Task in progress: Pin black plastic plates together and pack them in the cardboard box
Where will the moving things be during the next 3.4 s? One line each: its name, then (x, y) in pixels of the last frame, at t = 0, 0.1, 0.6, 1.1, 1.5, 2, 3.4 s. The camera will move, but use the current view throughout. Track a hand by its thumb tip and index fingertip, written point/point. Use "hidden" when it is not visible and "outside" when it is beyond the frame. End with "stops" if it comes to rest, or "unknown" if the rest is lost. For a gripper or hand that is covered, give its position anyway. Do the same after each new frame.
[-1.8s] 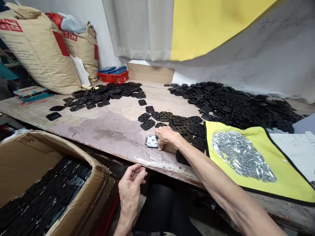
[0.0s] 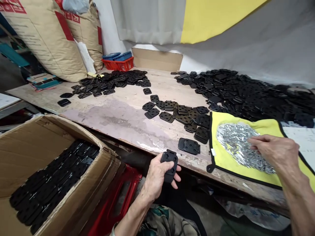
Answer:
black plastic plate pair: (169, 165) (175, 167) (180, 166) (176, 167) (173, 167) (172, 169) (177, 185)
small metal pin: (249, 140) (235, 149) (189, 165) (185, 159) (177, 162) (175, 166) hidden
left hand: (175, 163)/(175, 162) (182, 168)/(181, 166) (186, 162)/(186, 162) (173, 172)/(179, 171) (166, 172)/(171, 170) (164, 174)/(167, 171) (168, 163)/(187, 179)
right hand: (245, 138)/(245, 142) (233, 145)/(234, 147) (187, 167)/(197, 169) (187, 162)/(186, 160) (179, 164)/(179, 161) (178, 166)/(181, 166) (249, 147)/(256, 159)

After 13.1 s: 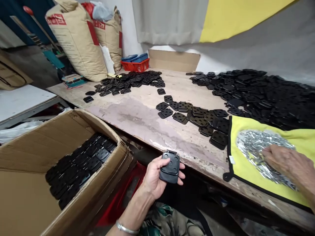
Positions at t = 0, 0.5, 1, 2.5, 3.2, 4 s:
black plastic plate pair: (170, 167) (184, 179) (182, 175) (172, 198) (162, 195) (165, 192)
left hand: (170, 159)/(177, 160) (190, 186)/(190, 179) (177, 184)/(181, 187) (164, 177)/(181, 188) (152, 169)/(174, 194) (157, 170)/(175, 179)
right hand: (268, 153)/(273, 161) (195, 172)/(197, 170) (194, 163)/(196, 162) unknown

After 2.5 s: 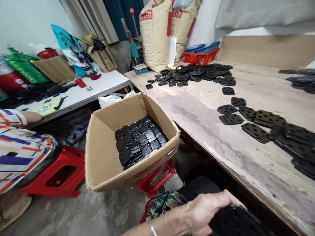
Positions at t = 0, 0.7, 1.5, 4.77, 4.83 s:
black plastic plate pair: (236, 222) (221, 209) (221, 208) (145, 134) (147, 138)
left hand: (229, 193)/(250, 219) (209, 175)/(244, 221) (211, 178)/(242, 203) (143, 130)/(142, 129) (147, 132)/(146, 132)

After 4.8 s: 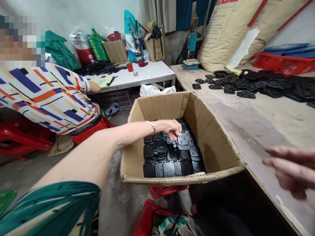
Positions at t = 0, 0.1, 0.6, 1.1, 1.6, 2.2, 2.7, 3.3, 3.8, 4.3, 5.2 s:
left hand: (183, 136)/(183, 134) (185, 139)/(184, 139) (184, 140)/(183, 142) (185, 146)/(182, 146) (188, 139)/(188, 140) unknown

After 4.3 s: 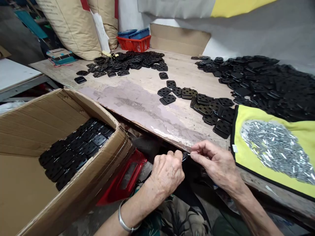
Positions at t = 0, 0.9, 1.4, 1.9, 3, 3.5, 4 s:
black plastic plate pair: (185, 157) (192, 172) (190, 175) (181, 172) (170, 173) (158, 172) (42, 203)
small metal pin: hidden hidden hidden (263, 155) (176, 160) hidden hidden
left hand: (175, 162)/(178, 162) (189, 180)/(190, 180) (182, 151)/(201, 176) (174, 151)/(190, 170) (159, 152)/(168, 162) (150, 152)/(163, 163) (15, 199)/(47, 193)
right hand: (194, 153)/(192, 152) (211, 169)/(202, 153) unknown

